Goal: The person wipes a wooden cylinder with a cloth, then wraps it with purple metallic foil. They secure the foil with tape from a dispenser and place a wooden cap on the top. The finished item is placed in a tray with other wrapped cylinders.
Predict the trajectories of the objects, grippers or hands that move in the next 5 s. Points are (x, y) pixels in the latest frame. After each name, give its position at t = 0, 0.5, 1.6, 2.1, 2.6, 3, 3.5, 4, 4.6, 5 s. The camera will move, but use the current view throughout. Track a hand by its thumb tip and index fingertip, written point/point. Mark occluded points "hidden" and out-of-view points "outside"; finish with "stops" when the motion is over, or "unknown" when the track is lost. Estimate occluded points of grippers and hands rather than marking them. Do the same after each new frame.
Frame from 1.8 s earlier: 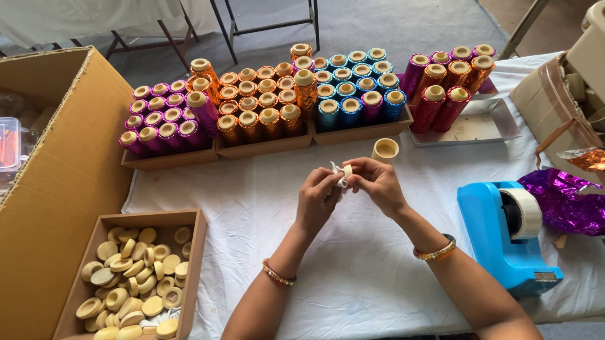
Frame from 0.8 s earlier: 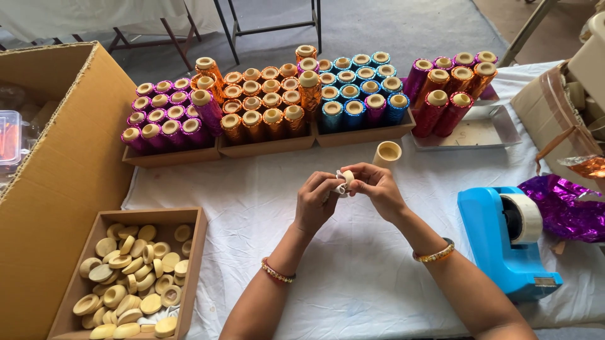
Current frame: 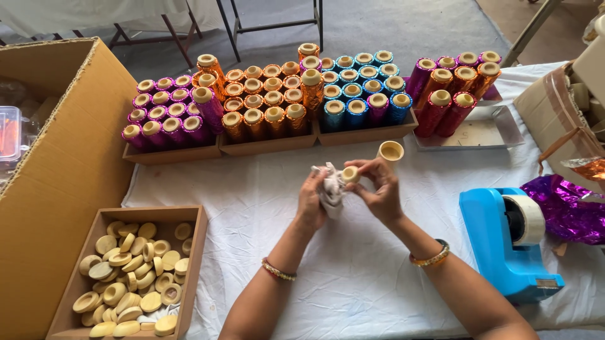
small round wooden cap: (350, 174) hidden hidden (352, 169) (347, 171) (349, 174) (356, 175) (345, 179) (339, 183) (343, 179)
white wiping cloth: (331, 187) (338, 186) (322, 205) (337, 190) (343, 180) (338, 183) (344, 181) (335, 197) stops
left hand: (322, 171)/(329, 169) (345, 184)/(341, 167) (320, 170)/(345, 165) (320, 169)/(335, 171) (341, 178)/(349, 177) (341, 176)/(343, 177) (347, 191)/(348, 180) (336, 173)/(344, 175) (331, 171)/(338, 178) (334, 172)/(338, 181)
right hand: (347, 186)/(359, 173) (345, 191)/(343, 179) (325, 220)/(321, 203) (350, 181)/(358, 173) (350, 181)/(351, 164) (352, 180)/(350, 171) (361, 175)/(354, 172) (345, 189)/(347, 171) (345, 189)/(341, 174) (341, 186)/(347, 165)

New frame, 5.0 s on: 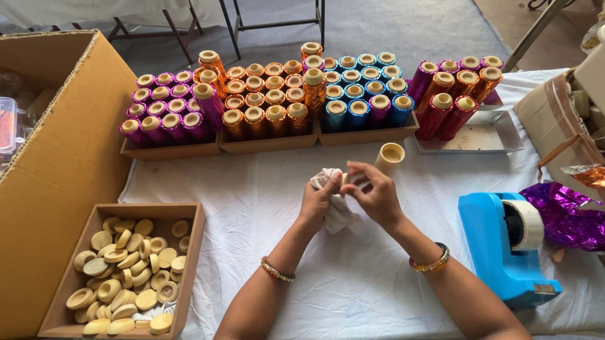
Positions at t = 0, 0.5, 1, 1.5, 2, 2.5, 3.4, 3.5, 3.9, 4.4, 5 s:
white wiping cloth: (334, 201) (335, 203) (335, 196) (304, 173) (327, 190) (331, 189) (312, 199) (305, 196) (258, 182) stops
purple metallic foil sheet: (565, 215) (565, 215) (565, 215) (565, 215) (565, 215) (565, 215) (549, 194) (524, 198) (325, 168) (306, 170) (312, 189)
left hand: (336, 174)/(340, 183) (338, 175)/(342, 184) (341, 176)/(339, 180) (344, 200)/(332, 171) (337, 193)/(328, 166) (340, 202)/(336, 170) (318, 199)/(326, 170) (299, 194)/(302, 164) (287, 216)/(295, 147) (288, 185)/(280, 179) (278, 175)/(285, 174)
right hand: (342, 188)/(349, 166) (346, 186)/(348, 170) (348, 187)/(347, 185) (353, 192)/(346, 181) (348, 192)/(342, 186) (553, 131)/(560, 128) (590, 204)/(599, 178) (533, 192)/(560, 179) (337, 167)/(340, 160) (346, 174)/(349, 171) (345, 215)/(344, 220)

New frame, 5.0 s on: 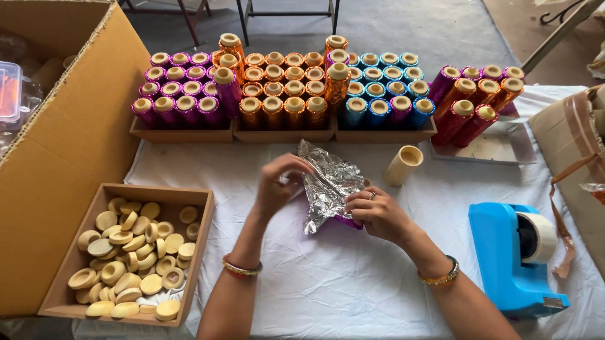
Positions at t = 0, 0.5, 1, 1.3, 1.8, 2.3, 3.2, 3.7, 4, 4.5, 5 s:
small round wooden cap: hidden hidden hidden hidden hidden (392, 178) (408, 173) stops
hollow wooden cylinder: (403, 165) (403, 165) (403, 164) (356, 183) (347, 207) (353, 207) (344, 200) (342, 200) (352, 207) (351, 208) (350, 213)
left hand: (296, 170)/(304, 169) (335, 238)/(335, 185) (336, 242)/(336, 182) (337, 240)/(333, 172) (339, 243)/(348, 183) (338, 236)/(357, 206) (336, 209)/(330, 196) (335, 195)/(334, 187) (348, 216)/(344, 201) (349, 212)/(342, 202) (348, 205)/(343, 204)
right hand: (359, 216)/(359, 221) (340, 216)/(339, 183) (389, 179)/(411, 153) (356, 200)/(369, 172) (368, 200)/(366, 181) (386, 182)/(388, 165) (358, 211)/(357, 200) (356, 214)/(355, 198) (364, 204)/(361, 195) (369, 192)/(368, 179) (364, 202)/(364, 194)

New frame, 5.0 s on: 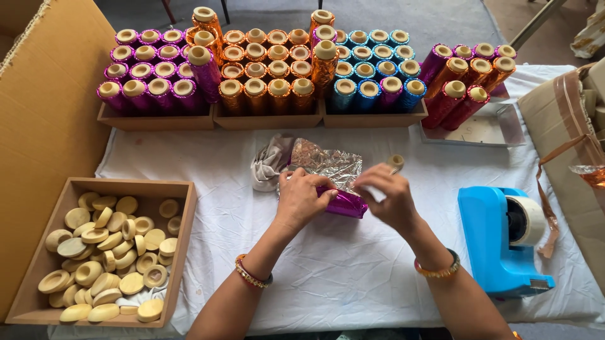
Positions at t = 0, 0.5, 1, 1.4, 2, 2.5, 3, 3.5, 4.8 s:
purple metallic foil sheet: (327, 178) (327, 184) (321, 179) (320, 183) (320, 187) (321, 190) (320, 189) (318, 192) (323, 191)
left hand: (337, 193)/(332, 191) (296, 170)/(307, 152) (329, 207)/(333, 184) (327, 210)/(333, 182) (328, 213)/(331, 191) (330, 212)/(330, 187) (333, 207)/(327, 186) (331, 214)/(326, 185) (329, 196)/(315, 181)
right hand: (353, 189)/(353, 181) (342, 213)/(337, 189) (341, 206)/(343, 185) (351, 183)/(347, 173) (342, 173)/(333, 163) (354, 165)/(350, 151) (348, 182)/(342, 174) (344, 186)/(339, 172) (339, 210)/(336, 189)

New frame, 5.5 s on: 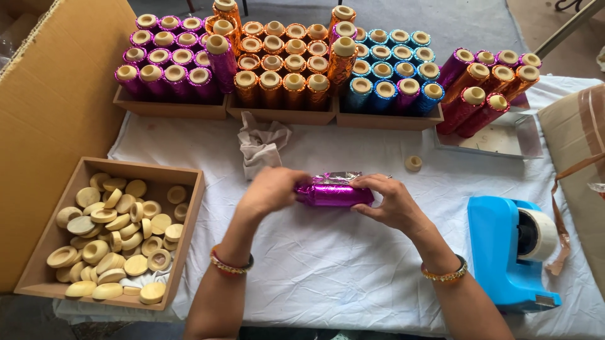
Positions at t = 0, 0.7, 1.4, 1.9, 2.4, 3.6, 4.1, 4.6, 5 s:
hollow wooden cylinder: (340, 195) (341, 199) (344, 202) (344, 203) (343, 203) (343, 201) (340, 195) (340, 197) (348, 170)
purple metallic foil sheet: (334, 192) (338, 195) (330, 197) (333, 199) (332, 199) (331, 197) (331, 193) (334, 194) (345, 169)
left hand: (302, 197)/(312, 181) (330, 184)/(331, 173) (336, 215)/(345, 185) (338, 217)/(340, 194) (340, 216)/(337, 188) (338, 211)/(342, 178) (337, 208)/(338, 176) (336, 206)/(333, 190) (316, 165)/(303, 152)
right hand: (353, 209)/(352, 185) (355, 213)/(350, 190) (351, 186)/(356, 180) (346, 186)/(346, 184) (352, 188)/(349, 187) (346, 182)/(346, 181) (342, 204)/(347, 193) (340, 215)/(343, 191) (357, 194)/(364, 169)

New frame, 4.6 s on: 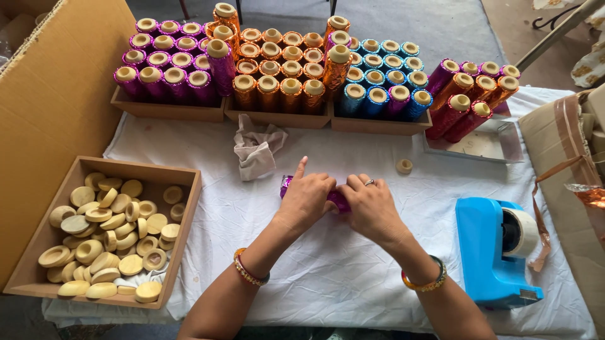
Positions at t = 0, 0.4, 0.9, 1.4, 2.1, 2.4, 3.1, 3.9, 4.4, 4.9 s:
hollow wooden cylinder: (337, 199) (345, 173) (345, 174) (341, 174) (337, 176) (338, 174) (339, 182) (349, 176) (345, 184) (343, 183)
purple metallic foil sheet: (331, 196) (342, 172) (342, 172) (337, 173) (333, 175) (334, 173) (335, 182) (350, 174) (346, 181) (344, 181)
left hand: (333, 208)/(330, 192) (314, 168)/(302, 154) (322, 174)/(310, 162) (316, 163)/(314, 151) (303, 153)/(293, 136) (289, 150)/(288, 146) (315, 177)/(323, 160) (333, 182)/(333, 172) (349, 198)/(335, 174) (352, 197)/(344, 154)
right hand: (336, 217)/(340, 194) (353, 196)/(360, 172) (353, 195)/(360, 170) (355, 188)/(362, 166) (354, 188)/(359, 168) (354, 187)/(360, 167) (348, 198)/(354, 173) (347, 198)/(347, 173) (344, 198)/(345, 178) (343, 197)/(345, 178)

